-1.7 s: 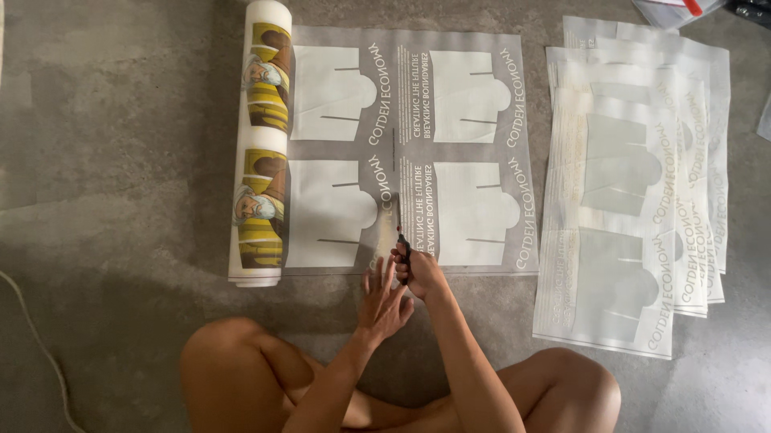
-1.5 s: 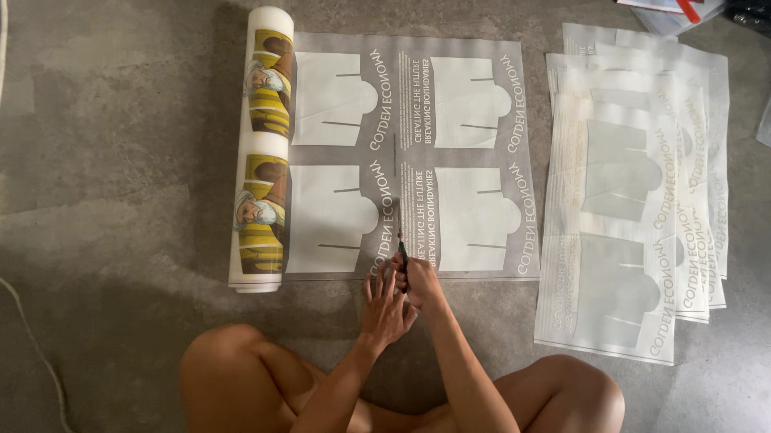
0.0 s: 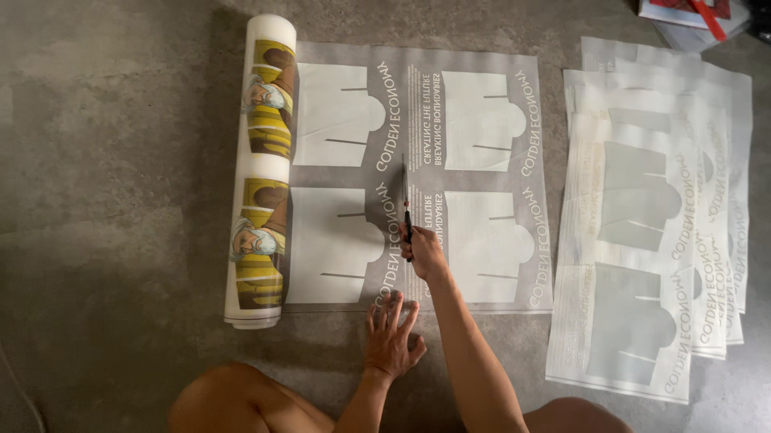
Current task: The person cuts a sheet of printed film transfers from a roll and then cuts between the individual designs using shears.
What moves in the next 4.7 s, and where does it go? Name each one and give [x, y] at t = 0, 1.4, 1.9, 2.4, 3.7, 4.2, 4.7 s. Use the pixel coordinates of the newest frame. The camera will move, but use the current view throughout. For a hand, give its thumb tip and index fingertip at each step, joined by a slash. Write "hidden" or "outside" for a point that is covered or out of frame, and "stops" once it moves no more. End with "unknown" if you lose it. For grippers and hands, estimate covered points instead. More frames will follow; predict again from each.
scissors with black and red handles: [407, 212] [404, 129] [405, 89] [412, 79] [673, 248] [703, 313] [415, 277]
printed film sheet with two designs: [477, 180] [477, 180] [477, 180] [477, 180] [565, 207] [635, 242] [635, 242]
left hand: [420, 337]/[415, 303] [419, 339]/[415, 301] [422, 334]/[416, 301] [421, 336]/[415, 300] [427, 340]/[419, 305] [428, 342]/[420, 308] [324, 302]/[309, 272]
right hand: [407, 235]/[403, 234] [405, 149]/[400, 144] [402, 105]/[401, 103] [411, 98]/[407, 101] [662, 272]/[670, 274] [699, 317]/[705, 329] [402, 296]/[428, 293]

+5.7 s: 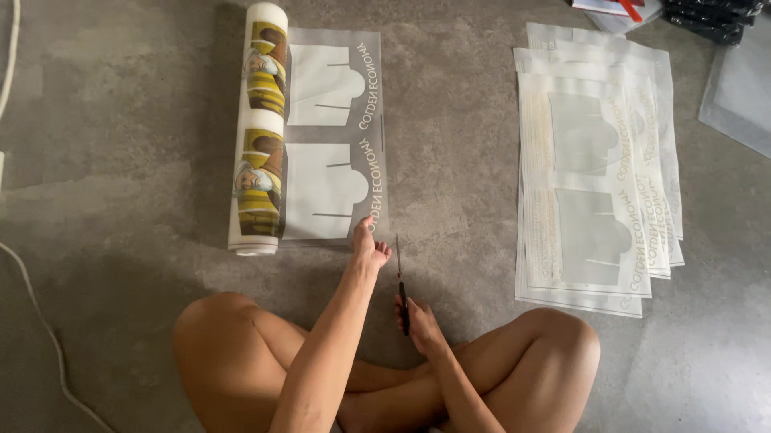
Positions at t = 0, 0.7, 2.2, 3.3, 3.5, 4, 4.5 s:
scissors with black and red handles: [401, 286] [391, 286] [389, 266] [386, 210] [385, 201] [380, 176] [379, 175]
left hand: [370, 219]/[372, 227] [380, 240]/[377, 245] [381, 249]/[383, 256] [382, 252]/[384, 263] [383, 252]/[384, 263] [382, 252]/[384, 262] [399, 259]/[387, 231]
right hand: [402, 297]/[393, 305] [392, 293]/[386, 304] [386, 274]/[385, 285] [382, 216]/[379, 225] [381, 206]/[379, 215] [377, 181]/[375, 191] [376, 189]/[377, 192]

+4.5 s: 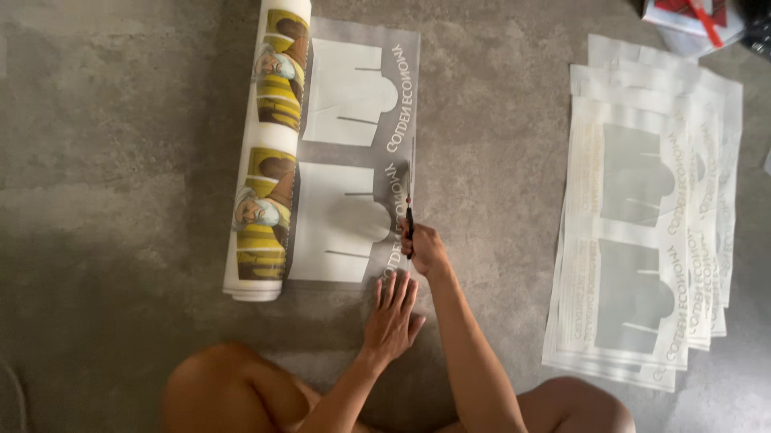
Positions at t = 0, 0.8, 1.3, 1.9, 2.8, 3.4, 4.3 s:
scissors with black and red handles: [410, 212] [413, 182] [413, 159] [415, 134] [419, 70] [415, 187] [501, 231]
narrow strip of clear film: [417, 166] [417, 166] [417, 166] [417, 166] [417, 166] [417, 166] [429, 191]
left hand: [426, 317]/[415, 283] [425, 318]/[415, 283] [426, 317]/[415, 282] [426, 314]/[416, 280] [425, 310]/[415, 280] [425, 312]/[419, 284] [443, 243]/[452, 234]
right hand: [404, 228]/[406, 233] [409, 198]/[405, 198] [409, 175]/[408, 175] [409, 146]/[411, 148] [411, 82]/[413, 84] [424, 202]/[423, 190] [468, 261]/[482, 259]

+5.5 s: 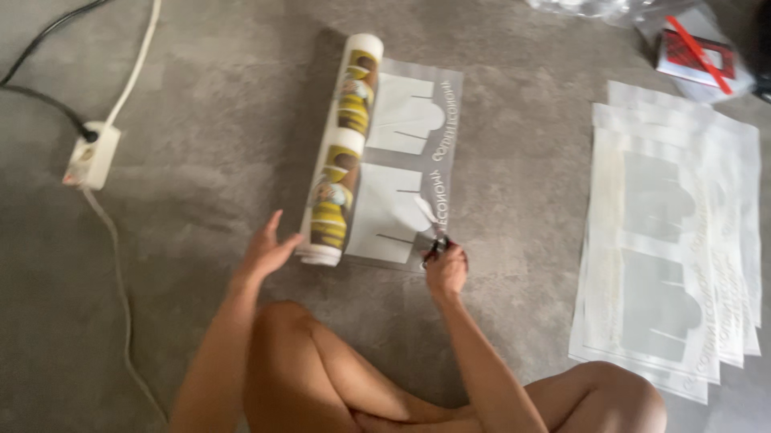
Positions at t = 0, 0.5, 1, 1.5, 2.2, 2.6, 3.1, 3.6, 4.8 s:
scissors with black and red handles: [437, 233] [441, 233] [530, 245] [568, 249] [523, 252] [493, 256] [511, 259] [456, 315] [442, 332]
roll of printed transfer film: [341, 149] [352, 147] [422, 156] [450, 160] [391, 152] [390, 151] [332, 142] [330, 150] [331, 150]
left hand: [294, 238]/[269, 218] [354, 243]/[328, 201] [434, 250]/[407, 214] [450, 251]/[411, 220] [381, 234]/[351, 214] [400, 252]/[389, 219] [333, 240]/[301, 212] [411, 257]/[396, 260] [422, 265]/[420, 265]
right hand: [432, 253]/[449, 250] [437, 257]/[453, 250] [519, 265]/[536, 262] [543, 263]/[576, 260] [509, 276]/[528, 271] [490, 283]/[512, 265] [500, 285]/[511, 282] [458, 324]/[451, 333] [445, 336]/[436, 347]

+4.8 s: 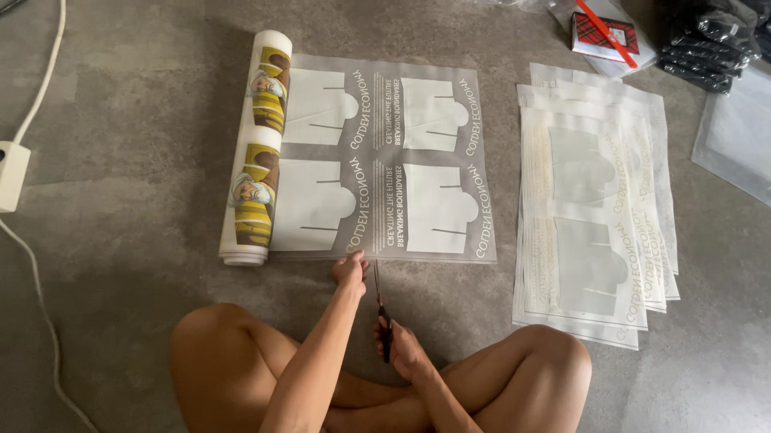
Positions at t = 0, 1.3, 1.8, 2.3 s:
scissors with black and red handles: [382, 313] [383, 300] stops
left hand: [362, 252]/[360, 253] [376, 258]/[376, 266] [378, 256]/[379, 266] [377, 258]/[373, 271]
right hand: [385, 316]/[376, 328] [382, 306]/[384, 317] stops

